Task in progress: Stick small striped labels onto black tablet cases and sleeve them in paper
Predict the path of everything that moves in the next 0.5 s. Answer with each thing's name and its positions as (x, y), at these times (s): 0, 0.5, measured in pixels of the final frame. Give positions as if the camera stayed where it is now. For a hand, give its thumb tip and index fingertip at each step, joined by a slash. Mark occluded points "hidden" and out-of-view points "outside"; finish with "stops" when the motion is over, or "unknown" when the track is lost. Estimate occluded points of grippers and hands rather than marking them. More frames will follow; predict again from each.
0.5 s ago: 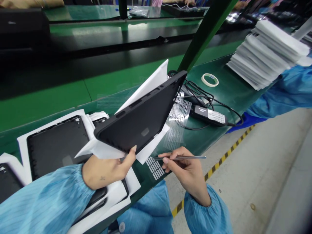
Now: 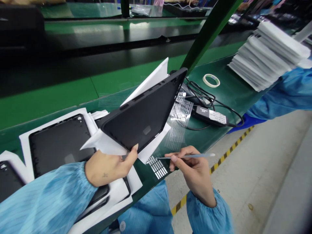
metal tweezers: (188, 157) (172, 155)
right hand: (175, 155)/(181, 157) (159, 151)/(164, 155)

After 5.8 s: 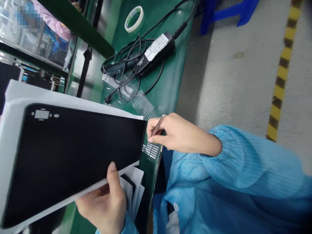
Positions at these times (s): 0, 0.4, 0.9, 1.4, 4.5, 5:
black tablet case with white paper sleeve: (73, 156) (92, 151) (104, 143) (96, 148) hidden hidden
metal tweezers: (157, 127) (155, 126) (156, 126) (156, 119) (155, 124) (158, 125)
left hand: (116, 164)/(88, 158) (114, 165)/(118, 172) (111, 167)/(115, 185) (111, 166)/(110, 191) unknown
right hand: (152, 138)/(153, 141) (147, 140)/(149, 140) (143, 141)/(154, 145) (142, 124)/(151, 123) (155, 138)/(153, 142) (153, 139)/(154, 141)

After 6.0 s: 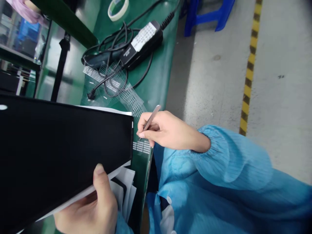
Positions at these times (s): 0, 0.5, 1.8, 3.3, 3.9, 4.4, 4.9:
black tablet case with white paper sleeve: (61, 153) (98, 137) (68, 142) (65, 139) (57, 140) (65, 136) (69, 135)
metal tweezers: (150, 121) (145, 131) (141, 131) (140, 137) (139, 135) (140, 135) (141, 139)
left hand: (106, 168)/(87, 159) (107, 172)/(113, 167) (98, 163)/(96, 175) (91, 177)/(104, 170) (99, 172)/(103, 184) (94, 174)/(108, 169) (97, 171)/(105, 169)
right hand: (143, 135)/(143, 136) (140, 140)/(145, 138) (137, 137)/(141, 133) (133, 142)/(138, 138) (133, 141)/(138, 137) (133, 142)/(140, 136) (135, 144)/(139, 141)

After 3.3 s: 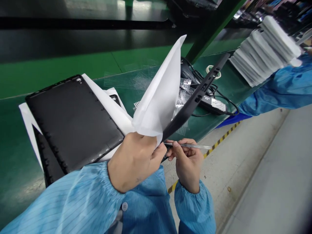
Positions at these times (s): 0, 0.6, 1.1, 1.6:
left hand: (160, 138)/(156, 140) (158, 138)/(156, 152) (158, 137)/(156, 142) (158, 137)/(156, 140)

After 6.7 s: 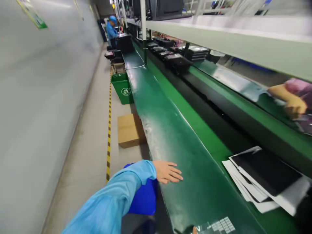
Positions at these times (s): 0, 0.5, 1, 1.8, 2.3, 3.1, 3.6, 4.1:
metal tweezers: hidden hidden hidden (121, 125) (129, 124) (128, 125) (126, 128) (132, 127)

